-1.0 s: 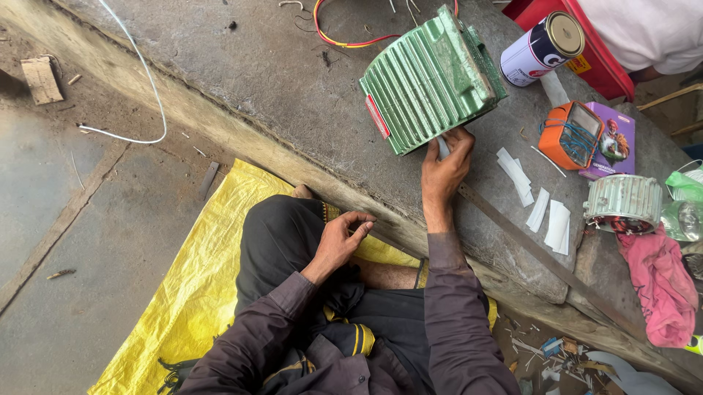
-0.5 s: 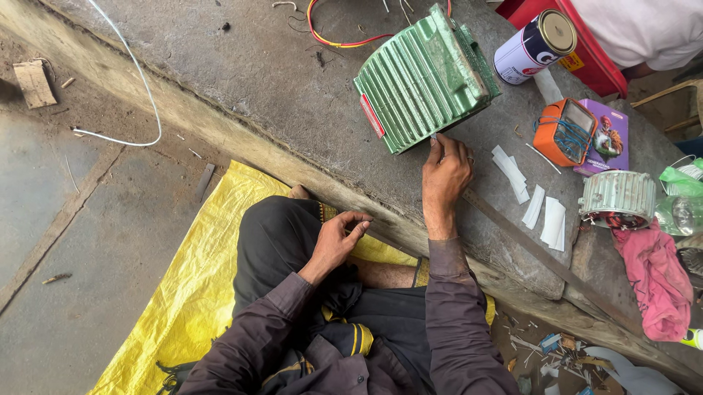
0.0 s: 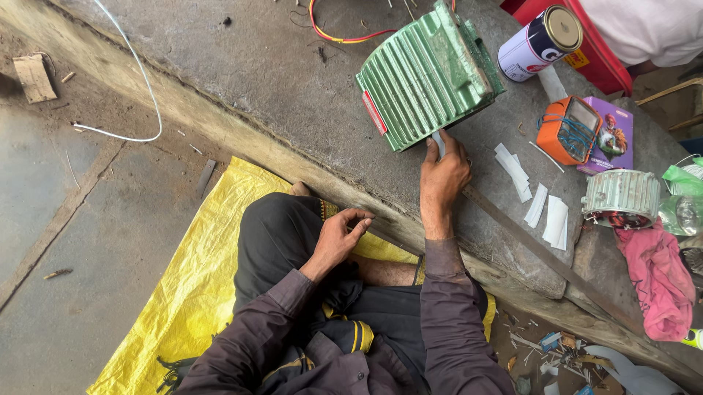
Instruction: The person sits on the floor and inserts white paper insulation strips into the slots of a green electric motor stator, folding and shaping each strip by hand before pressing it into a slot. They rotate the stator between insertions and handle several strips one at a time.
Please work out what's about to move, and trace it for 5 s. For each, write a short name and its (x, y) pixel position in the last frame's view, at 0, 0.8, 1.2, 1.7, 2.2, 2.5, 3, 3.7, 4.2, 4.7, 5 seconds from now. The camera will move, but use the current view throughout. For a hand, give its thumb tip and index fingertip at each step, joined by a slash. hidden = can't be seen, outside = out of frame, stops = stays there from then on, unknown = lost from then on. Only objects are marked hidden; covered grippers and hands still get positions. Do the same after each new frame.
white paper insulation strip: (438, 143) (440, 139) (439, 137) (437, 134) hidden hidden hidden hidden (404, 130) stops
green finned motor stator: (428, 79) (428, 79) (428, 79) (428, 79) (428, 79) (428, 79) (428, 79) (428, 79) (409, 88) (419, 90) (415, 90)
left hand: (374, 217)/(374, 211) (373, 216)/(373, 209) (374, 217)/(372, 211) (373, 217)/(373, 209) (373, 217)/(373, 210) (373, 218)/(372, 212) (374, 217)/(374, 211) (316, 105)/(325, 111) (371, 61)/(372, 58) (379, 71)/(382, 69) (376, 72)/(380, 69)
right hand: (431, 136)/(442, 124) (430, 136)/(442, 121) (432, 134)/(441, 125) (432, 134)/(440, 125) (433, 132)/(440, 123) (434, 128)/(436, 123) (434, 120)/(437, 119) (424, 127)/(425, 120) (400, 144)/(404, 131) (411, 143)/(411, 133) (410, 144)/(410, 133)

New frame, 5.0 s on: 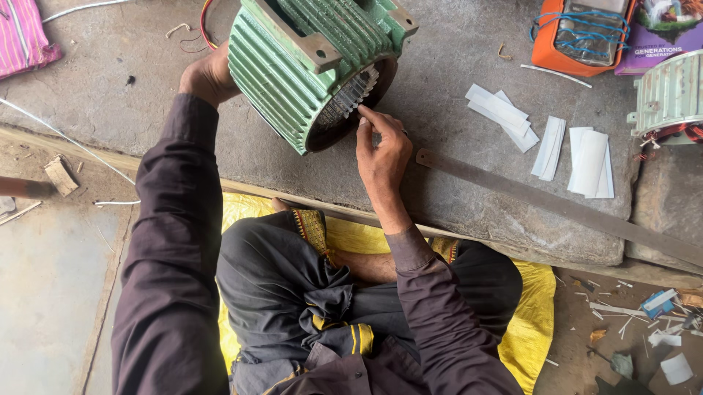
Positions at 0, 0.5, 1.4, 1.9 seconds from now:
green finned motor stator: (316, 66) (315, 61) (315, 61) (318, 50)
left hand: (288, 59)/(296, 51) (232, 12)/outside (298, 149)/(284, 125) outside
right hand: (364, 120)/(360, 107) (394, 135)/(390, 122) (457, 279)/(457, 271) (393, 282)/(391, 271)

